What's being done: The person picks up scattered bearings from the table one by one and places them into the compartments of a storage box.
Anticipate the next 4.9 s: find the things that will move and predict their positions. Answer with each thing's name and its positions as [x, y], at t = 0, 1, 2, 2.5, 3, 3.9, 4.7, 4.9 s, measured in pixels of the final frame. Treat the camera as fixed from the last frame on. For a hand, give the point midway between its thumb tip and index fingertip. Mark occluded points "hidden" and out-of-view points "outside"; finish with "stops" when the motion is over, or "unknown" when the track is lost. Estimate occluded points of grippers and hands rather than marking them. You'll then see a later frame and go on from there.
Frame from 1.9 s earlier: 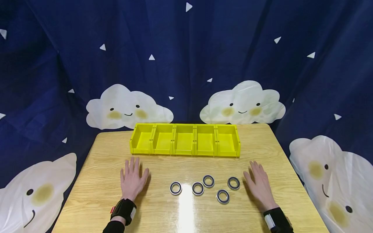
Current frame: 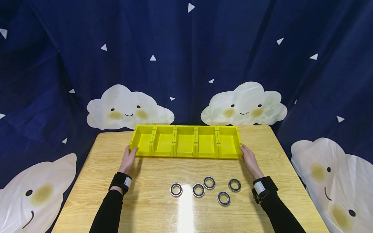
yellow five-compartment storage box: [185, 142] [185, 150] stops
left hand: [134, 147] [131, 156] [145, 161] [149, 161] [151, 161] [154, 161] stops
right hand: [244, 145] [247, 152] [247, 161] [243, 170] [240, 176] [234, 181] [234, 184] [234, 184]

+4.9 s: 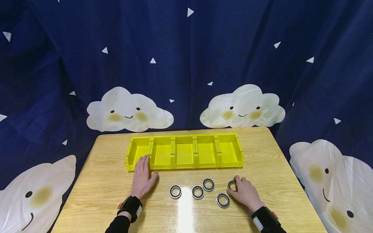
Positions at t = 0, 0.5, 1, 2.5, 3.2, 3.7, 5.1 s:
black and silver ring bearing: [233, 186] [234, 187] [234, 186] [238, 165] [235, 154] [234, 154] [230, 153]
right hand: [233, 186] [233, 186] [234, 185] [238, 164] [236, 153] [234, 152] [230, 152]

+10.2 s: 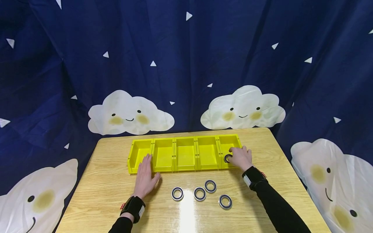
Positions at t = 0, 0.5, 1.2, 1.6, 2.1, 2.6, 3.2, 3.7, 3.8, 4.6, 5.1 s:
black and silver ring bearing: [225, 202] [225, 202] [225, 202] [225, 202] [225, 201] [225, 202] [225, 202] [226, 202] [226, 201] [224, 196] [223, 187]
left hand: [157, 163] [163, 159] [177, 154] [187, 154] [195, 153] [197, 155] stops
right hand: [230, 154] [233, 159] [230, 179] [227, 192] [225, 204] [225, 205] [226, 206] [226, 206] [226, 206] [225, 200] [224, 191]

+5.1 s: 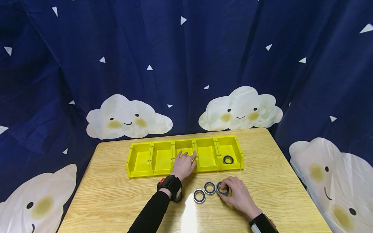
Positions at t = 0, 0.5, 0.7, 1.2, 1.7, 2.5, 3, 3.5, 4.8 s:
black and silver ring bearing: [223, 188] [223, 182] [224, 180] [225, 173] [222, 170] [219, 163] [218, 162] [218, 160] [217, 159]
right hand: [223, 192] [223, 188] [225, 185] [225, 178] [223, 175] [220, 168] [219, 166] [218, 165] [218, 163]

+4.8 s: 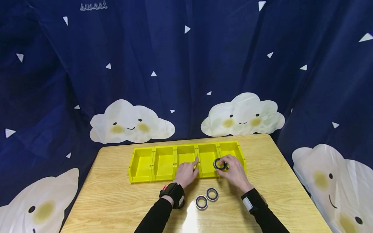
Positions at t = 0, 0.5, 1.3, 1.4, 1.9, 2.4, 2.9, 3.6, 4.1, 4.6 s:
black and silver ring bearing: [220, 164] [218, 161] [218, 158] [218, 157] [220, 157] [220, 158] [218, 157] [216, 156] [216, 156] [209, 158]
right hand: [220, 168] [218, 165] [218, 161] [218, 161] [219, 160] [220, 162] [218, 160] [216, 158] [216, 158] [209, 161]

